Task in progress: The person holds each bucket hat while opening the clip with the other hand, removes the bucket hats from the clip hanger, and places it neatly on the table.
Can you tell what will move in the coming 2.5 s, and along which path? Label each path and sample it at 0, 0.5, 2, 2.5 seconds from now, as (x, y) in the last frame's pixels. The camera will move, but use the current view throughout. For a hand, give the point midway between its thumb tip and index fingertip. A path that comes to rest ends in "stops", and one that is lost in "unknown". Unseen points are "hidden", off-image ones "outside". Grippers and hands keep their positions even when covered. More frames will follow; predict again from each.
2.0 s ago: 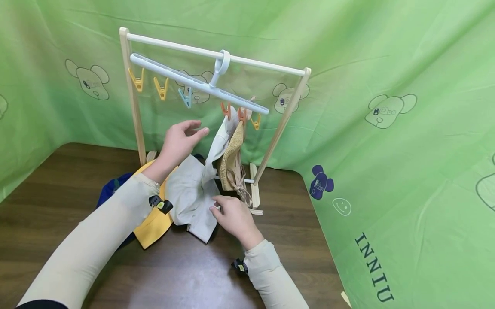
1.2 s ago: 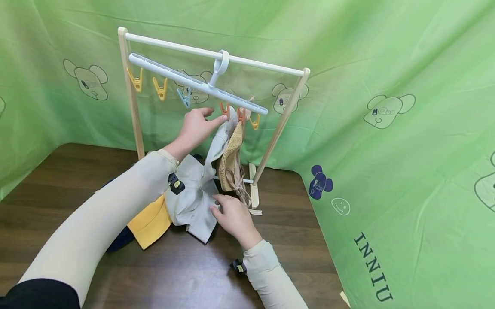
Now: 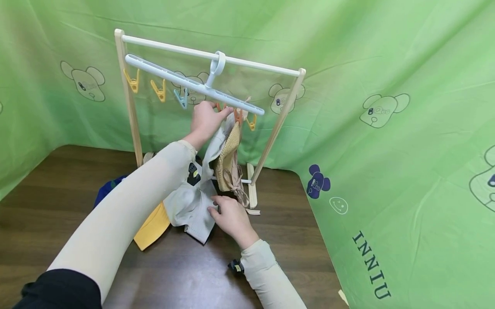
white bucket hat: (216, 148) (216, 148) (217, 151) (222, 157)
right hand: (223, 202) (223, 201) (218, 185) (235, 188)

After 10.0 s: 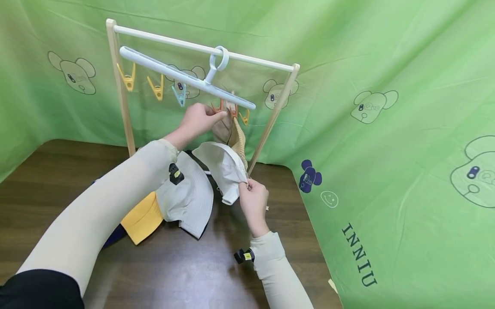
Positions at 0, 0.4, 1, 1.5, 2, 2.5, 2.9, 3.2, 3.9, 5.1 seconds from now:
white bucket hat: (224, 168) (225, 167) (224, 168) (218, 169) (211, 170) (201, 177) (200, 179) (199, 181) (199, 183) (199, 187)
left hand: (233, 119) (227, 134) (193, 162) (183, 178) (184, 184) (179, 180) (176, 178) (175, 179) (177, 181) (172, 178)
right hand: (258, 189) (257, 188) (257, 189) (249, 190) (241, 193) (233, 202) (227, 202) (223, 206) (219, 207) (219, 212)

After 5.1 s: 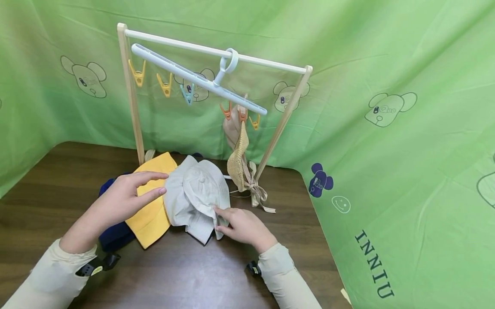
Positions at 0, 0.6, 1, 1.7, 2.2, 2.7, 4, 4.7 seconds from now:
left hand: (180, 183) (181, 184) (185, 185) (193, 188) (206, 189) (226, 174) (259, 124) (263, 110)
right hand: (228, 217) (235, 215) (245, 210) (262, 194) (265, 192) stops

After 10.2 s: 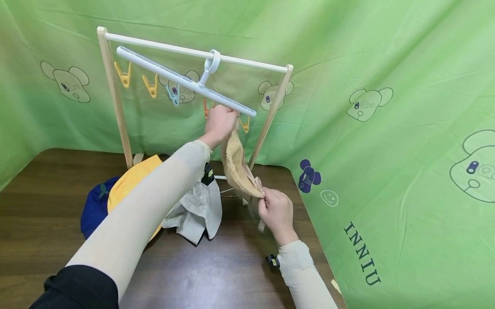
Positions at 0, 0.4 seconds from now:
straw hat with ribbon: (238, 167) (235, 178)

